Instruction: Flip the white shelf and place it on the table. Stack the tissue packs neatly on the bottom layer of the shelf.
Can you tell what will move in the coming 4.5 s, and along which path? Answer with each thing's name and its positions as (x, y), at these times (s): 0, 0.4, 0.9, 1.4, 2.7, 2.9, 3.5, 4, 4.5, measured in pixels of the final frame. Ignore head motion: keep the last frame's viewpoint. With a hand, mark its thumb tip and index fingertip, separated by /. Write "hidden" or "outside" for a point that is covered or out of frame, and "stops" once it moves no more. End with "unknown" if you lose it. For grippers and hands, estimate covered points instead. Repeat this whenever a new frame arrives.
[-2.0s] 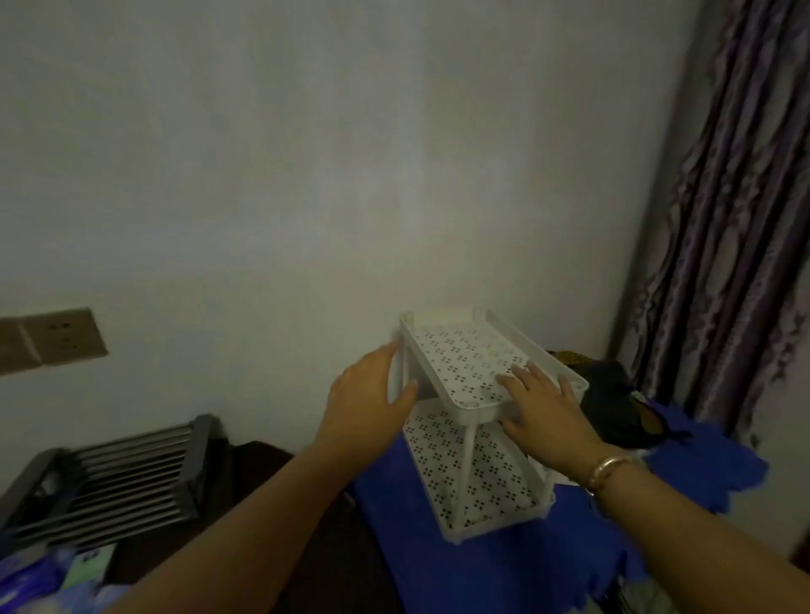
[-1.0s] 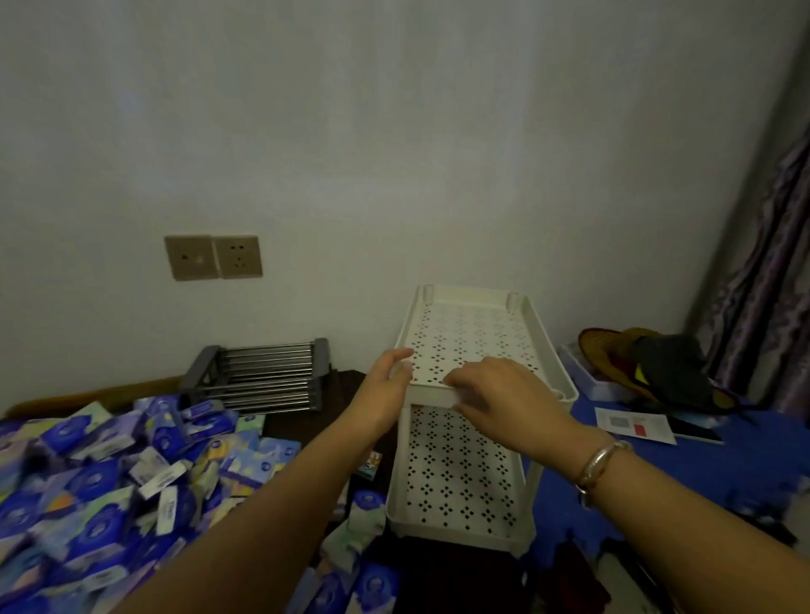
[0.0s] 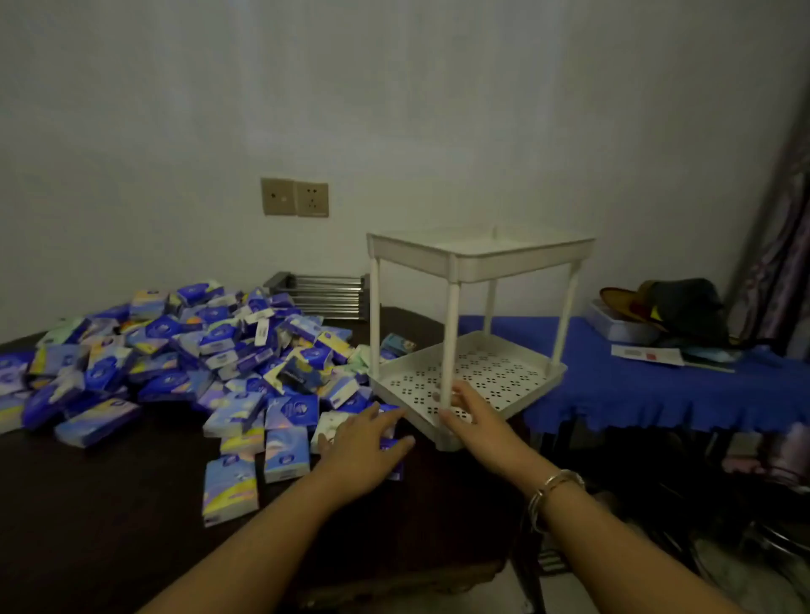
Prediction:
white two-tier plastic shelf: (475, 332) (492, 329) (455, 325) stops
bunch of dark blue tissue packs: hidden hidden hidden (260, 388) (243, 385) (252, 383) (290, 359) (382, 314) (359, 366)
left hand: (413, 435)/(407, 402) (361, 430)/(362, 407) (331, 424)/(326, 413) (278, 366)/(280, 379) (242, 352)/(243, 358) (244, 351)/(243, 362) (247, 346)/(270, 325) (333, 341)/(362, 347) (322, 372)/(327, 384)
right hand: (437, 410)/(433, 389) (390, 404)/(393, 412) (344, 394)/(344, 399) (329, 385)/(316, 380) (288, 400)/(287, 366) (293, 374)/(297, 364) (277, 387)/(292, 327) (369, 331)/(393, 293) (355, 382)/(376, 344)

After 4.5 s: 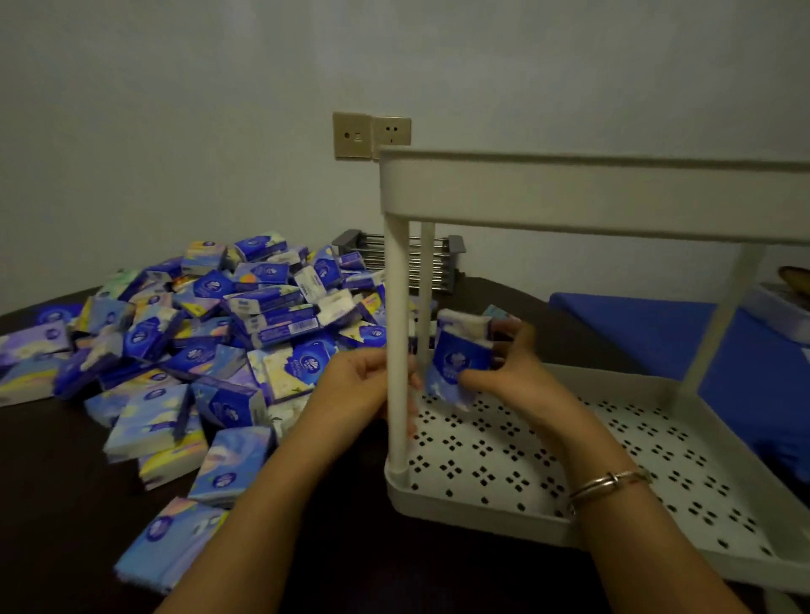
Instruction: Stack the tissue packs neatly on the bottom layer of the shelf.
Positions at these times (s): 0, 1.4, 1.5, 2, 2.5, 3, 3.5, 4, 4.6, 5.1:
bunch of light blue and yellow tissue packs: (171, 542) (171, 542) (171, 542) (171, 542) (163, 561) (68, 412) (130, 403) (224, 434) (520, 468) (598, 427)
left hand: (415, 364)/(423, 383) (365, 354)/(380, 333) (323, 356)/(339, 334) (230, 475)/(210, 435) (192, 589)/(194, 474) (113, 410)/(70, 402) (155, 408)/(109, 405) (233, 440)/(201, 399) (501, 483)/(503, 413) (461, 456)/(482, 379)
right hand: (457, 380)/(485, 325) (486, 354)/(480, 362) (481, 356)/(473, 375) (357, 455)/(356, 477) (230, 435)/(218, 392) (186, 489)/(207, 422) (236, 460)/(234, 387) (241, 464)/(267, 370) (526, 451)/(457, 388) (591, 419)/(553, 388)

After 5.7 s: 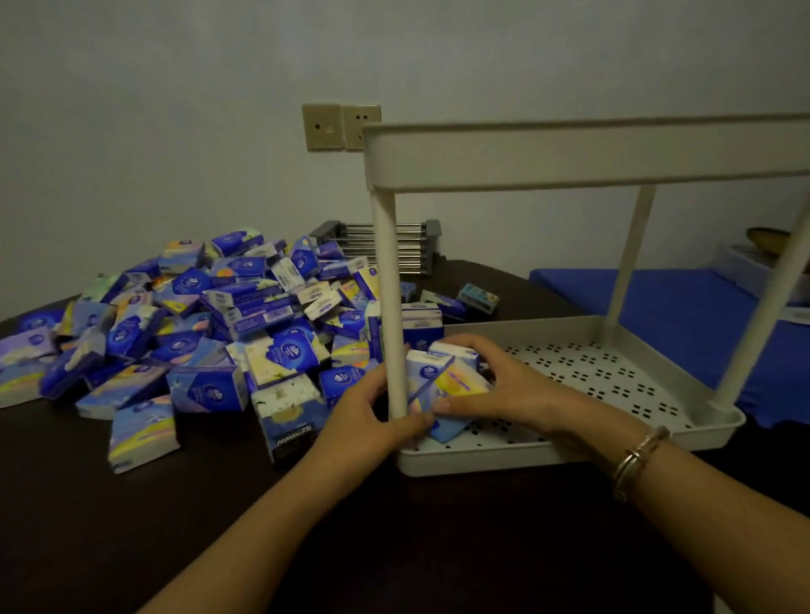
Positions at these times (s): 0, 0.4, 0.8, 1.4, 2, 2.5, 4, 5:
bunch of light blue and yellow tissue packs: (445, 387) (447, 389) (442, 389) (436, 363) (431, 364) (432, 357) stops
bunch of blue and pink tissue packs: hidden hidden hidden hidden hidden hidden (96, 415) (397, 410)
left hand: (432, 415)/(419, 350) (435, 416)/(429, 377) (439, 413)/(428, 374) (449, 407)/(429, 361) (436, 413)/(424, 374) (400, 431)/(382, 336) (105, 384)/(87, 357) (431, 514)/(358, 282)
right hand: (433, 403)/(435, 339) (446, 423)/(448, 349) (439, 416)/(446, 354) (434, 389)/(451, 331) (433, 391)/(412, 357) (475, 369)/(457, 354) (222, 354)/(237, 321) (357, 447)/(370, 366)

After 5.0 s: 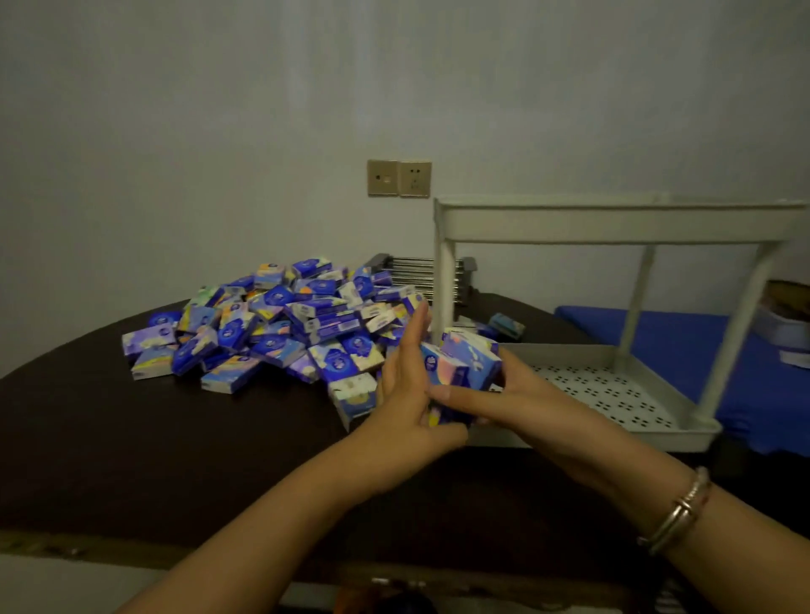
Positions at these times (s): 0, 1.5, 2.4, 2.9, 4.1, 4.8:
bunch of blue and pink tissue packs: (458, 370) (470, 402) (476, 394) stops
bunch of blue and purple tissue packs: hidden hidden hidden (327, 330) (273, 365) (409, 346)
left hand: (474, 437)/(437, 295) (461, 416)/(459, 374) (312, 389)/(312, 342) (288, 360)/(274, 342) (287, 348)/(266, 337) (389, 314)/(422, 323)
right hand: (431, 394)/(437, 350) (484, 412)/(476, 395) (362, 375)/(349, 364) (332, 327)/(332, 315) (311, 366)/(340, 320) (391, 378)/(405, 303)

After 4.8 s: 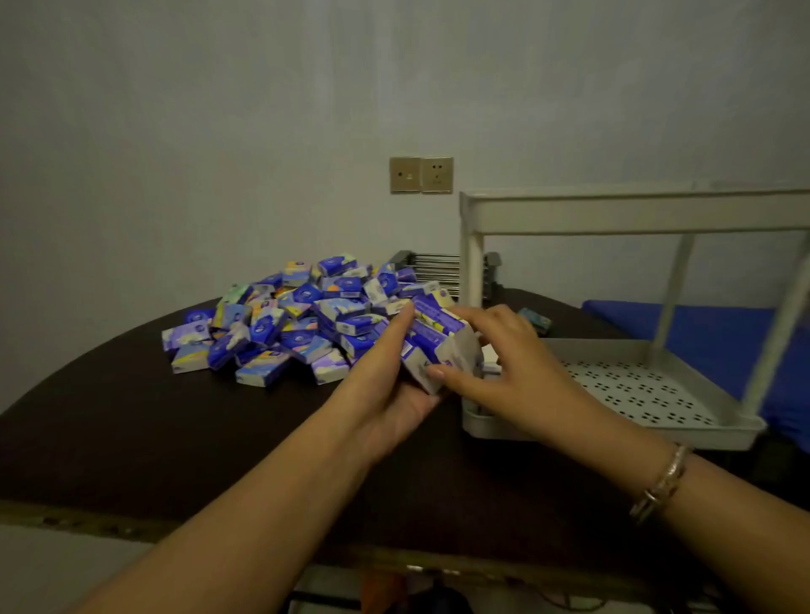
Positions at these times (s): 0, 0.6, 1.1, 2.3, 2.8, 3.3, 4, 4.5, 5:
bunch of blue and purple tissue packs: (438, 339) (575, 352) (540, 348) (522, 345) (521, 337) (520, 329) stops
bunch of blue and orange tissue packs: (263, 367) (263, 367) (263, 367) (263, 367) (263, 367) (263, 367) (257, 347) (260, 355) (280, 350)
left hand: (419, 308)/(451, 317) (509, 349)/(538, 396) (446, 313)/(468, 326) (464, 303)/(490, 329) (376, 321)/(399, 326) (303, 354)/(295, 326) (253, 337)/(234, 341) (260, 332)/(238, 340) (286, 325)/(258, 319)
right hand: (424, 370)/(435, 296) (564, 370)/(594, 323) (532, 356)/(535, 315) (526, 354)/(525, 348) (488, 348)/(472, 320) (365, 362)/(360, 344) (301, 360)/(310, 344) (299, 358)/(306, 343) (335, 323)/(334, 304)

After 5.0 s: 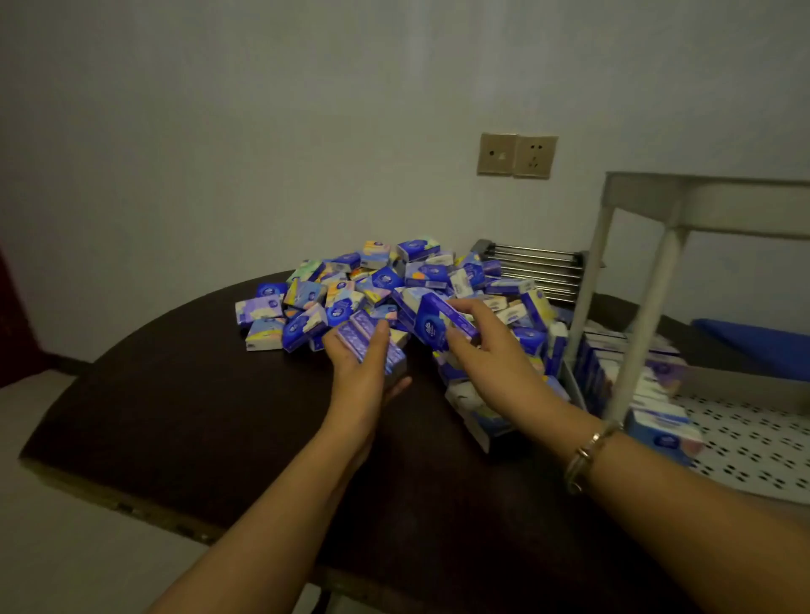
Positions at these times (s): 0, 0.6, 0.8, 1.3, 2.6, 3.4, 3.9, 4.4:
bunch of blue and orange tissue packs: (371, 344) (686, 372) (743, 405) (704, 405) hidden (679, 391) stops
bunch of green and blue tissue packs: hidden hidden hidden hidden hidden (439, 326) (410, 319) (363, 355)
left hand: (387, 318)/(351, 306) (688, 368)/(720, 288) (743, 382)/(793, 305) (646, 357)/(605, 342) (643, 419)/(565, 331) (362, 355)/(352, 322) (407, 383)/(352, 306) (391, 364)/(353, 336)
right hand: (446, 322)/(442, 298) (688, 397)/(705, 333) (747, 423)/(759, 358) (704, 416)/(706, 371) (748, 397)/(719, 366) (427, 355)/(444, 307) (394, 330)/(408, 304) (408, 342)/(433, 328)

